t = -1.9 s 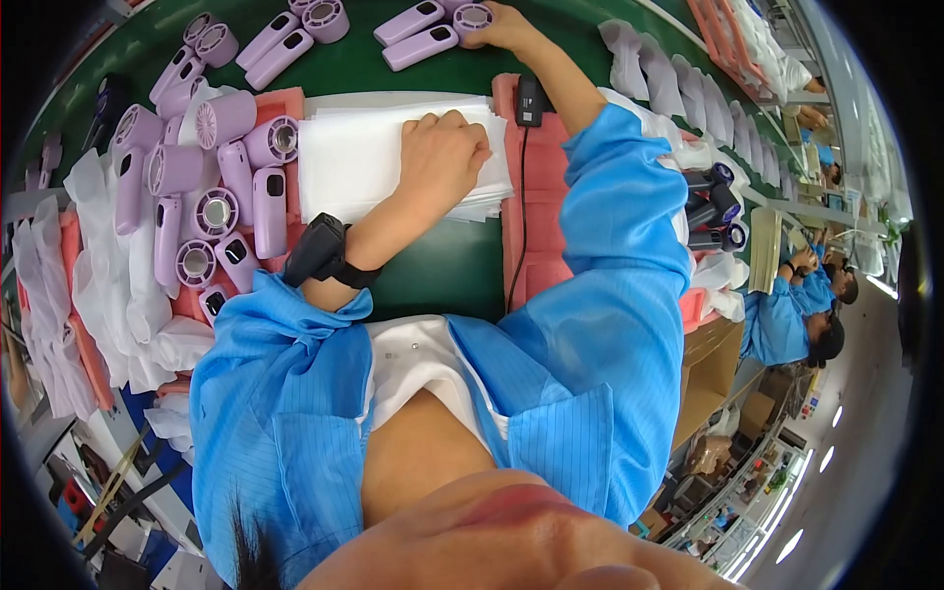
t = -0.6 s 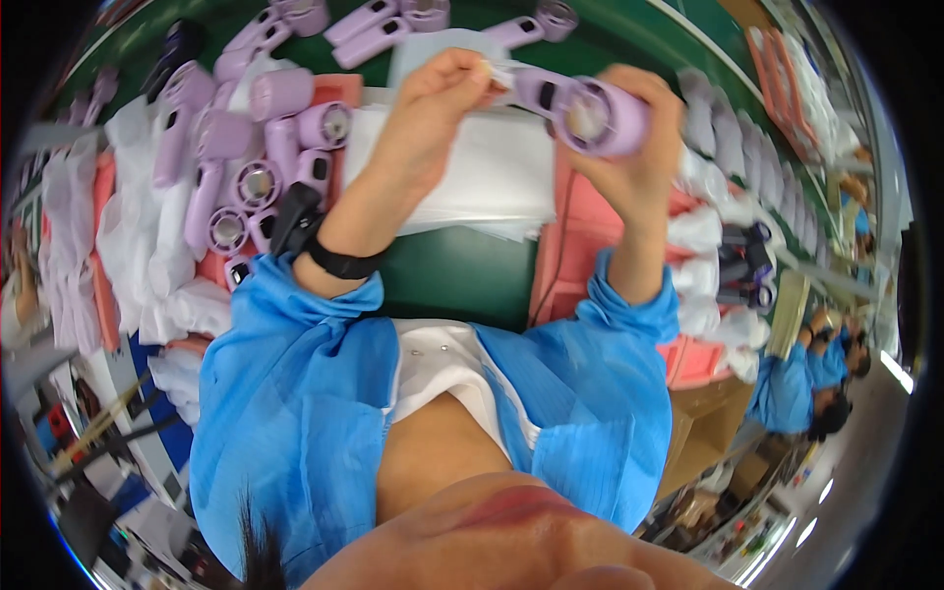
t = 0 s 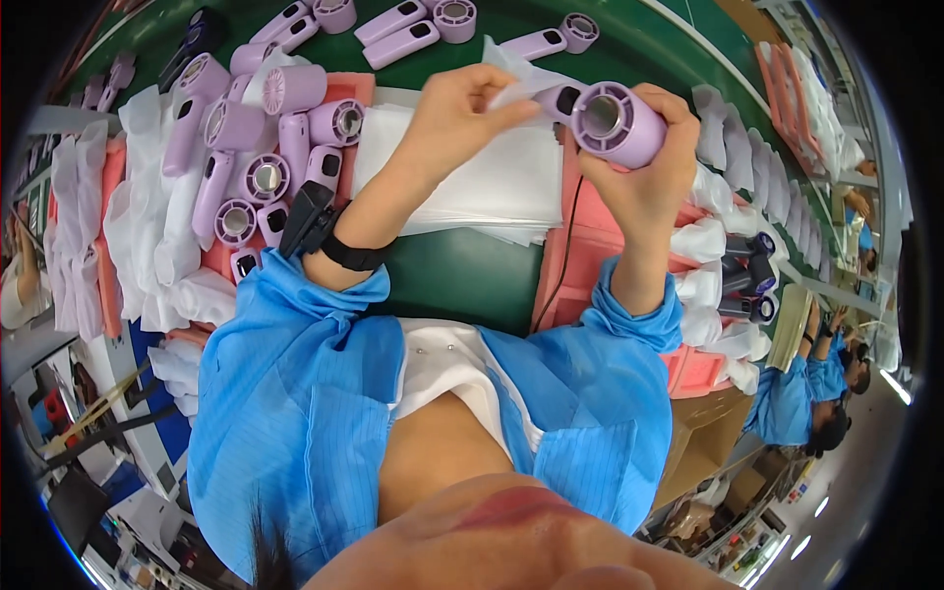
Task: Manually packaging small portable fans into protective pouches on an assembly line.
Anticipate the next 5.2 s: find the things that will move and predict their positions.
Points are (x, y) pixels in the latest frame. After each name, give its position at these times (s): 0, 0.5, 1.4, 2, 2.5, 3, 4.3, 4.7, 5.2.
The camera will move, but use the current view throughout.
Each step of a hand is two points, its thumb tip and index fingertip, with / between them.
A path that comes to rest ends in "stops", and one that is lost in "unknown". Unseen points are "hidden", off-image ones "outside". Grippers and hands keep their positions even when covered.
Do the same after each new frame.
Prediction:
purple handheld fan: (593, 115) (429, 140) (559, 91) (673, 78) (709, 121) stops
white translucent pouch: (516, 77) (469, 105) (573, 91) (673, 74) (709, 121) stops
purple handheld fan: (550, 40) (550, 40) (550, 40) (550, 40) (614, 65) (684, 163) (561, 124) (604, 122) (561, 95)
white translucent pouch: hidden hidden (477, 181) (477, 181) (453, 171) (529, 162) (510, 100) (605, 114) (572, 92)
left hand: (532, 97)/(527, 94) (572, 176)/(596, 156) (555, 137)/(538, 105) (549, 183)/(540, 169) (537, 169)/(524, 159) (536, 141)/(527, 139) (560, 164)/(575, 143) (560, 162)/(584, 103) (544, 135)/(519, 67)
right hand: (590, 143)/(645, 98) (552, 128)/(606, 74) (545, 134)/(575, 105) (650, 80)/(671, 77) (637, 47)/(643, 36) (691, 160)/(719, 111) (527, 140)/(563, 74) (545, 125)/(614, 77) (535, 138)/(566, 93)

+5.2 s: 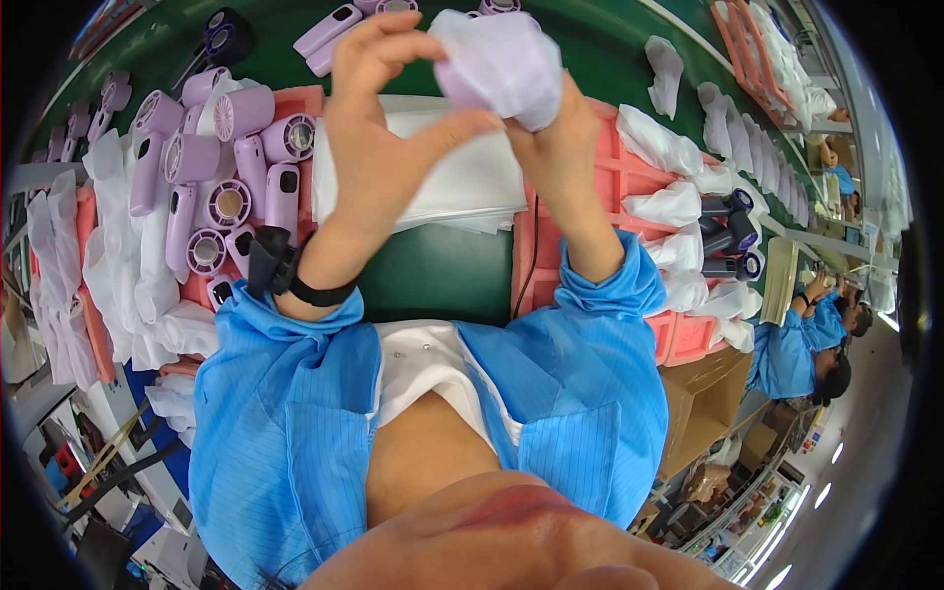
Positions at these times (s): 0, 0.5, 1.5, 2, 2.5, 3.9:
purple handheld fan: (494, 71) (551, 51) (684, 87) stops
white translucent pouch: (499, 65) (542, 43) (684, 87) stops
purple handheld fan: (418, 45) (418, 45) (583, 77) (506, 87) (488, 85) (480, 68)
white translucent pouch: (435, 165) (435, 165) (448, 133) (455, 59) (463, 66) (469, 62)
left hand: (481, 114)/(444, 50) (442, 88)/(424, 70) (477, 97)/(475, 102) (438, 59)/(456, 59) (509, 146)/(527, 123) (425, 73)/(401, 30)
right hand: (483, 119)/(506, 69) (537, 63)/(539, 51) (642, 99)/(661, 36) (523, 103)/(566, 57) (495, 100)/(527, 41) (508, 123)/(517, 84)

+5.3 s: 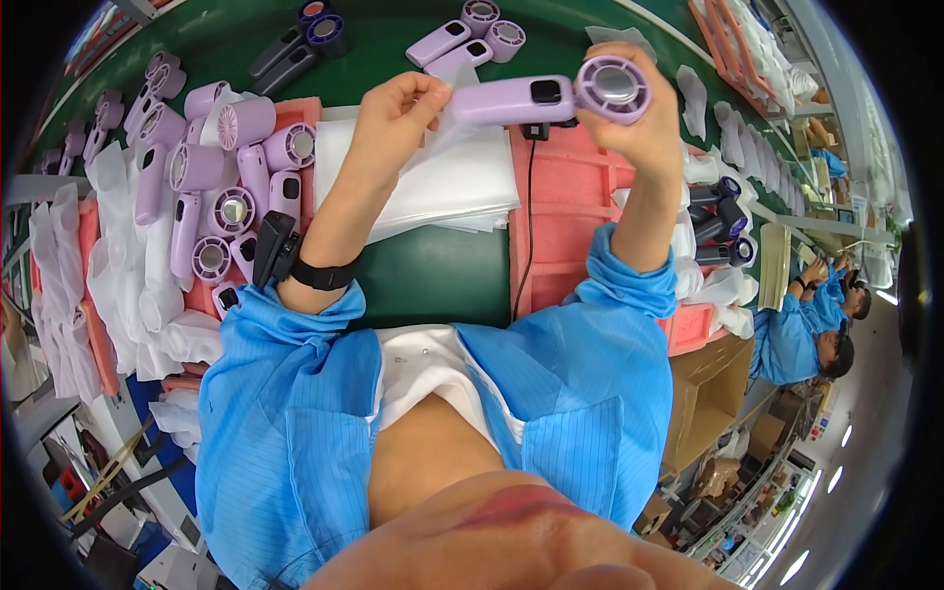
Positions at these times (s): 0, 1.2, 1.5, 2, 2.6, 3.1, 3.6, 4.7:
purple handheld fan: (553, 96) (505, 98) (485, 89) (518, 100) (490, 106) (481, 71) (628, 60) (638, 78)
white translucent pouch: (440, 121) (381, 65) (438, 58) (488, 78) (490, 100) (483, 65) (625, 57) (638, 78)
purple handheld fan: (475, 53) (475, 53) (475, 53) (475, 53) (475, 53) (475, 53) (475, 53) (527, 86)
white translucent pouch: hidden hidden hidden hidden (451, 198) (451, 198) (451, 198) (429, 119)
left hand: (457, 94)/(455, 100) (446, 83)/(445, 72) (494, 135)/(503, 123) (497, 165)/(526, 156) (479, 141)/(458, 54) (457, 95)/(436, 65) (493, 169)/(482, 147) (418, 74)/(420, 77)
right hand: (579, 116)/(585, 61) (472, 139)/(530, 64) (448, 143)/(475, 98) (470, 107)/(525, 54) (461, 164)/(460, 104) (466, 133)/(483, 82) (609, 72)/(633, 69) (549, 105)/(581, 43)

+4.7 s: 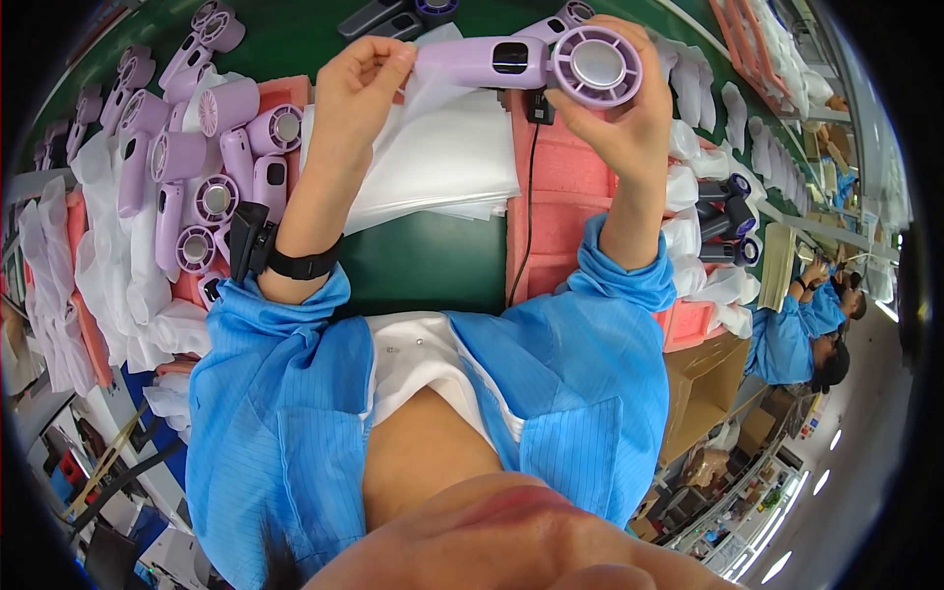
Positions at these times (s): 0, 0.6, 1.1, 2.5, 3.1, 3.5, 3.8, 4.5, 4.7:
purple handheld fan: (531, 65) (474, 91) (482, 102) (475, 54) (562, 39) (637, 28) hidden hidden hidden
white translucent pouch: (420, 100) (314, 89) (393, 52) (490, 51) (556, 28) (638, 27) hidden hidden hidden
purple handheld fan: (555, 25) (555, 25) (555, 25) (555, 25) (555, 25) (555, 25) (624, 49) (601, 91) (605, 94)
white translucent pouch: hidden hidden hidden (431, 156) (431, 156) (431, 156) (403, 139) (396, 159) (429, 161)
left hand: (411, 50)/(413, 53) (429, 46)/(430, 42) (480, 96)/(481, 82) (489, 85)/(459, 55) (454, 78)/(429, 41) (481, 153)/(465, 139) (489, 143)/(471, 137) (485, 145)/(466, 136) (474, 127)/(465, 119)
right hand: (554, 87)/(593, 23) (460, 111)/(478, 49) (472, 101)/(483, 44) (498, 91)/(525, 51) (575, 60)/(572, 52) (620, 28)/(637, 11) (639, 60)/(641, 33) (628, 95)/(646, 42) (628, 96)/(647, 52)

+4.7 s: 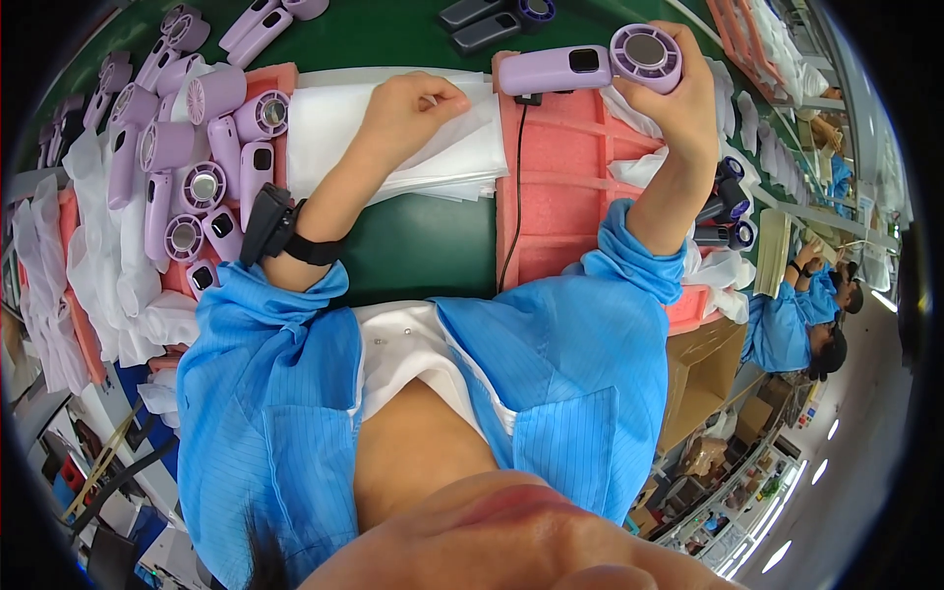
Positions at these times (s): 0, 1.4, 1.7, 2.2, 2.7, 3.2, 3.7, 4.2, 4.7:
purple handheld fan: (590, 63) (439, 26) outside (651, 23) hidden hidden hidden (686, 71) (686, 71)
white translucent pouch: (413, 136) outside outside (647, 21) hidden hidden hidden (686, 71) (686, 71)
pink compartment tray: hidden hidden hidden hidden hidden hidden hidden (332, 483) outside
left hand: (463, 111)/(455, 104) (462, 96)/(456, 22) (444, 60)/(416, 18) (472, 133)/(456, 108) (468, 127)/(458, 118) (494, 106)/(489, 101) (482, 114)/(471, 103) (466, 115)/(456, 107) (464, 132)/(455, 123)
right hand: (619, 78)/(637, 35) (453, 101)/(465, 30) (482, 63)/(493, 25) (630, 40)/(647, 49) unknown

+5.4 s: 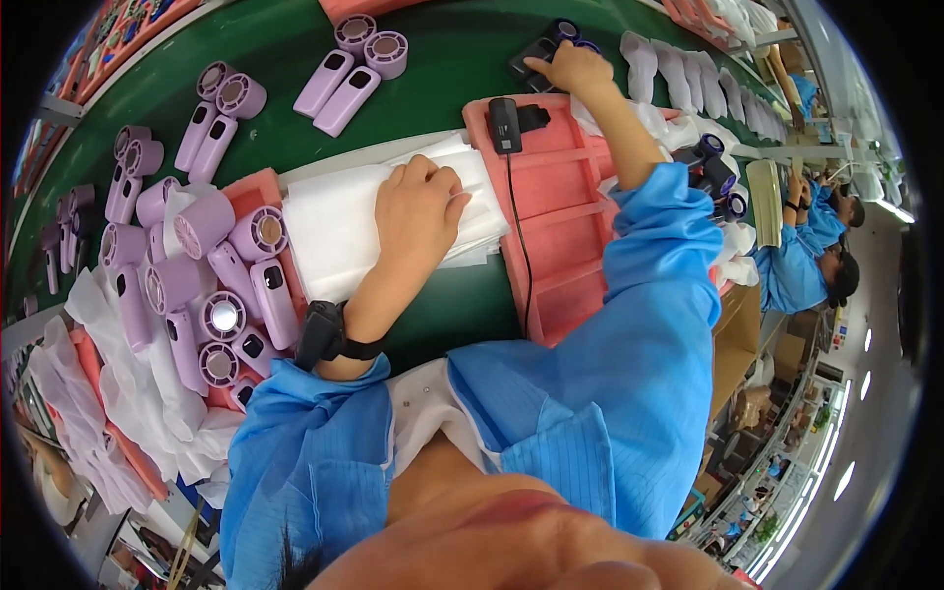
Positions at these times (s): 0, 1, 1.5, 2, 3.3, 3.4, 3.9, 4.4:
purple handheld fan: (361, 83) (361, 83) (361, 83) (361, 83) (441, 76) (446, 74) (516, 145) (421, 151)
white translucent pouch: (369, 218) (369, 218) (369, 218) (369, 218) (369, 218) (369, 218) (429, 171) (371, 106)
pair of dark navy fans: (552, 56) outside hidden hidden hidden hidden hidden hidden
left hand: (461, 200)/(453, 194) (468, 205)/(460, 198) (459, 192)/(449, 188) (465, 186)/(454, 184) (472, 185)/(462, 184) (470, 185)/(459, 184) (431, 151)/(428, 151) (331, 120)/(352, 108)
right hand: (527, 56)/(558, 56) outside (705, 120)/(727, 131) (687, 164)/(698, 172) (491, 51)/(474, 17) (482, 62)/(468, 33) (574, 106)/(586, 41) (437, 166)/(392, 103)

